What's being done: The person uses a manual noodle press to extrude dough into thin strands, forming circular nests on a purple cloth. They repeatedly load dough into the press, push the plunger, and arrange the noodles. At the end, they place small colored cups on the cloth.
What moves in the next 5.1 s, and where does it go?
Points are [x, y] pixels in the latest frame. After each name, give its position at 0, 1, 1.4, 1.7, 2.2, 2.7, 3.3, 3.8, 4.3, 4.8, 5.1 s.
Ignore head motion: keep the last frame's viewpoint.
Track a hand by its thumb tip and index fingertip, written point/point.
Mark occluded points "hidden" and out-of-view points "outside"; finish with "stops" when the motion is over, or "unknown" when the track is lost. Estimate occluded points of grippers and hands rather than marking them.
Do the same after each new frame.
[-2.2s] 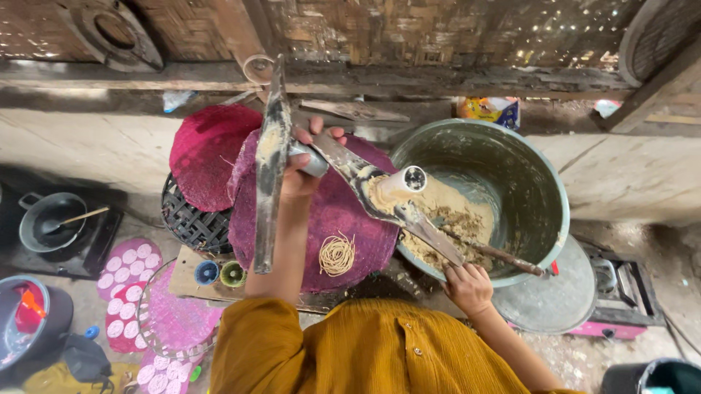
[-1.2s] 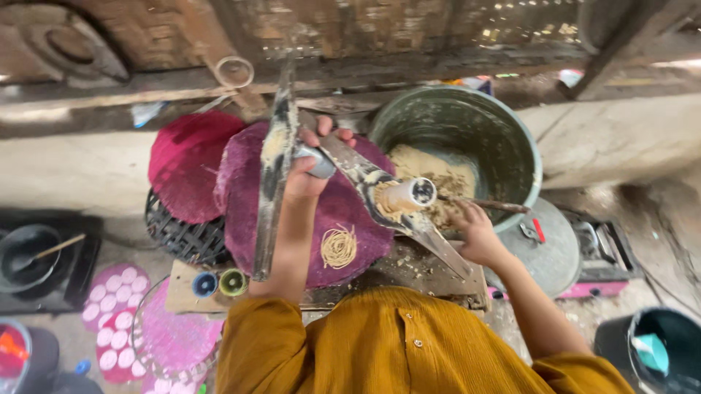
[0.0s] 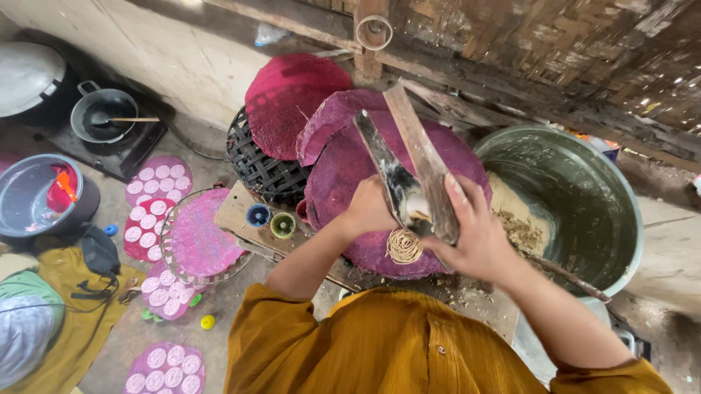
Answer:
wooden press handle with metal barrel: [403, 197] [377, 211] [367, 211] [364, 200] [378, 211] [352, 179] [322, 179] [315, 175] [354, 177] [378, 176] [385, 171]
wooden press handle with white plunger: [433, 181] [405, 198] [399, 201] [395, 192] [410, 210] [373, 163] [346, 166] [339, 166] [379, 171] [401, 168] [409, 159]
left hand: [417, 213]/[417, 189] [287, 113]/[319, 119] [271, 106]/[300, 115] [266, 107]/[293, 117] [305, 123]/[327, 134] [251, 80]/[287, 62] [217, 86]/[257, 60] [199, 94]/[242, 60] [261, 89]/[297, 68] [300, 77]/[338, 63] [309, 71]/[332, 51]
right hand: [428, 244]/[454, 176] [450, 232]/[433, 248] [448, 252]/[437, 249] [449, 249]/[436, 230] [452, 260]/[440, 241] [413, 196]/[407, 206] [396, 203]/[390, 199] [384, 206]/[378, 189] [428, 206]/[420, 193] [442, 196]/[440, 211] [452, 192]/[454, 204]

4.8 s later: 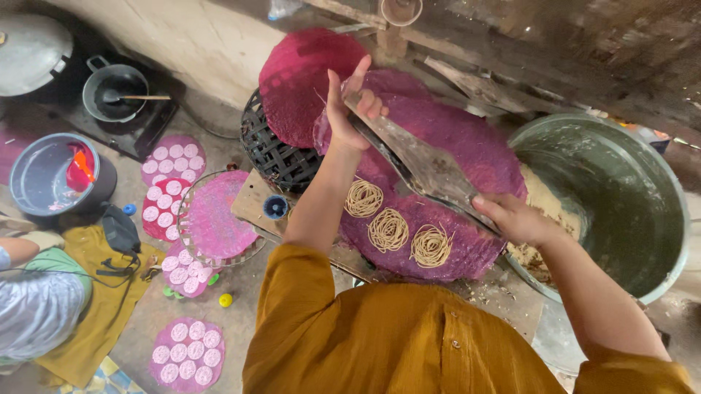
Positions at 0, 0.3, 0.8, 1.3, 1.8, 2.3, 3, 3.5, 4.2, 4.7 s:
wooden press handle with metal barrel: [409, 180] [417, 175] [413, 176] [429, 193] [491, 187] [582, 261] [574, 223] [567, 205] [574, 199] [567, 198]
wooden press handle with white plunger: [435, 172] [445, 163] [440, 165] [454, 188] [513, 174] [672, 277] [683, 242] [666, 244] [671, 241] [664, 238]
long wooden dough spatula: [600, 280] [600, 280] [600, 280] [600, 280] [600, 280] [600, 280] [600, 280] hidden hidden [629, 268]
left hand: [327, 72]/[370, 56] [338, 65]/[364, 43] [325, 63]/[354, 37] [363, 90]/[395, 76] [493, 197]/[487, 172] [553, 264]/[553, 258] [607, 252]/[632, 212] [593, 231]/[614, 200] [598, 226]/[608, 188] [596, 224]/[606, 188]
right hand: [478, 202]/[472, 214] [489, 199]/[489, 209] [484, 203]/[483, 186] [493, 223]/[490, 220] [542, 231]/[517, 237] [643, 281]/[690, 245] outside [599, 281]/[595, 266] [573, 266]/[564, 261] [582, 257]/[582, 250]

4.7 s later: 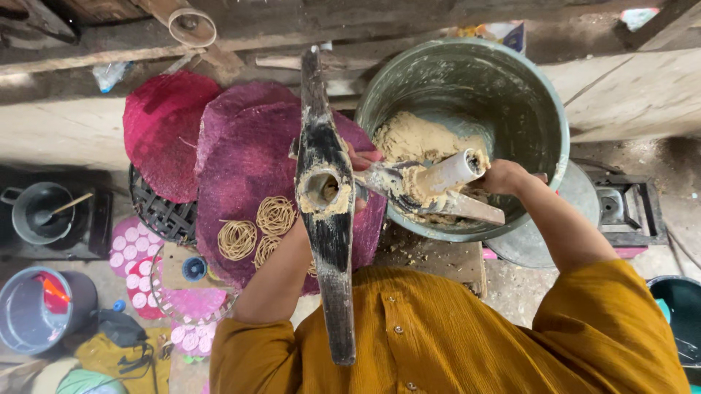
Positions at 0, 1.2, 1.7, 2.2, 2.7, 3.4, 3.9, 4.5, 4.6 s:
wooden press handle with metal barrel: [324, 190] [320, 196] [316, 211] [411, 183] [407, 175] [412, 177] [407, 169] [384, 161] [381, 155]
wooden press handle with white plunger: [425, 186] [416, 192] [390, 222] [433, 220] [429, 216] [434, 216] [427, 199] [416, 199] [417, 190]
long wooden dough spatula: [498, 182] hidden [491, 186] [528, 161] [497, 179] [495, 156] [554, 140] [546, 152] [534, 142]
left hand: [364, 201]/[356, 162] [362, 206]/[359, 167] [353, 225]/[353, 194] [411, 190]/[410, 173] [402, 184]/[398, 170] [404, 179]/[399, 169] [398, 169]/[397, 161] [382, 170]/[379, 159] [381, 156]/[376, 141]
right hand: [465, 185]/[466, 177] [435, 193]/[431, 184] [499, 192]/[496, 189] [552, 186]/[533, 166] [447, 213]/[430, 198] [456, 192]/[444, 185] [507, 174]/[529, 155] [516, 175]/[522, 162] [522, 169]/[537, 144]

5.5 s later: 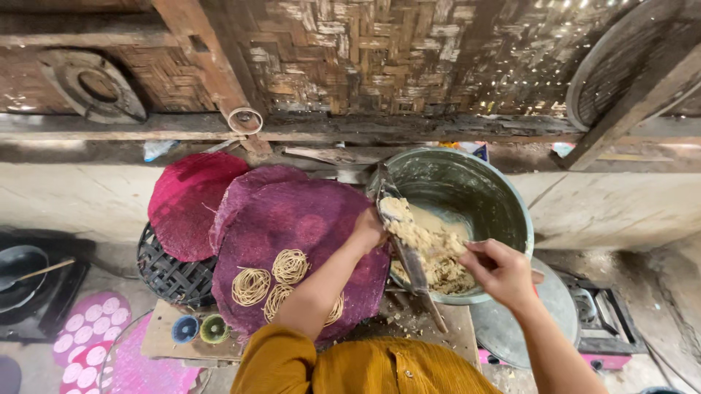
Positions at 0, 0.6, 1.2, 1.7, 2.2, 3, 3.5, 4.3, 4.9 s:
wooden press handle with metal barrel: [395, 219] [361, 205] [321, 187] [373, 214] [358, 216] [308, 259] [343, 253] [441, 245] [447, 246]
wooden press handle with white plunger: [414, 263] [411, 248] [394, 236] [417, 197] [381, 173] [401, 234] [361, 241] [459, 246] [462, 234]
long wooden dough spatula: [460, 250] [510, 233] [468, 254] [470, 247] [485, 251] [449, 269] [411, 289] [411, 289] hidden
left hand: [399, 224]/[396, 213] [379, 206]/[386, 197] [348, 198]/[357, 184] [350, 182]/[387, 179] [339, 202]/[354, 177] [321, 279]/[327, 238] [353, 269]/[350, 253] [452, 185]/[405, 148] [386, 154]/[373, 145]
right hand: [462, 254]/[468, 244] [507, 248]/[511, 240] [466, 261]/[475, 254] [468, 252]/[479, 245] [482, 258]/[493, 251] [409, 266]/[396, 214] [366, 293]/[371, 241] [468, 315]/[467, 278] [467, 284]/[467, 279]

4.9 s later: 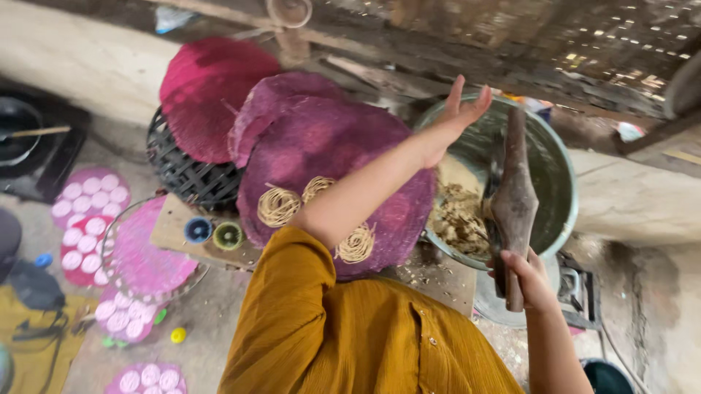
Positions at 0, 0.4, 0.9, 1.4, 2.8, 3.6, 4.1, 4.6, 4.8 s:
wooden press handle with metal barrel: [494, 210] [458, 188] [400, 190] [394, 181] [408, 181] [412, 206] [403, 204] [438, 190] [431, 163]
wooden press handle with white plunger: [516, 202] [514, 181] [444, 157] [422, 162] [435, 175] [442, 207] [436, 212] [467, 186] [454, 153]
left hand: [486, 96]/[455, 78] [413, 59]/[466, 58] [374, 103]/[395, 42] [314, 65]/[345, 70] [335, 47]/[390, 39] [348, 76]/[398, 62] [337, 81]/[389, 69] [383, 57]/[429, 48] [374, 27]/[420, 16]
right hand: [507, 254]/[501, 246] [523, 265]/[474, 222] [484, 219]/[423, 218] [462, 213]/[436, 202] [473, 230]/[452, 216] [479, 262]/[463, 262] [471, 265]/[457, 257] [509, 232]/[481, 236] [485, 194]/[466, 209]

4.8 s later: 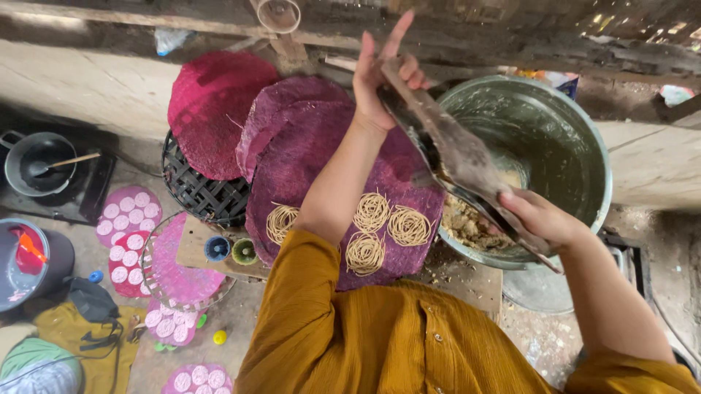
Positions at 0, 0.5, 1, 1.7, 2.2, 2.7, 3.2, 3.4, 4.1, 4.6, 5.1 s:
wooden press handle with metal barrel: [440, 170] [424, 156] [420, 156] [431, 169] [367, 152] [359, 144] [364, 144] [350, 155] [392, 162] [522, 184] [514, 216]
wooden press handle with white plunger: [464, 156] [448, 143] [447, 145] [455, 161] [383, 135] [377, 130] [380, 128] [366, 139] [407, 151] [542, 175] [534, 197]
left hand: [360, 36]/[410, 14] [328, 36]/[376, 9] [322, 40]/[370, 11] [345, 50]/[389, 28] [246, 46]/[289, 13] [224, 42]/[269, 4] [229, 40]/[276, 8] [215, 55]/[261, 27] [287, 57]/[333, 39] [441, 168]/[452, 131] [490, 234]/[503, 186]
right hand: [504, 195]/[485, 210] [489, 177]/[486, 180] [489, 184]/[490, 170] [499, 193]/[486, 188] [427, 157]/[423, 169] [428, 153]/[427, 147] [434, 154]/[441, 145] [417, 162]/[420, 157] [454, 181]/[450, 177] [534, 241]/[539, 234] [537, 262]/[523, 262]

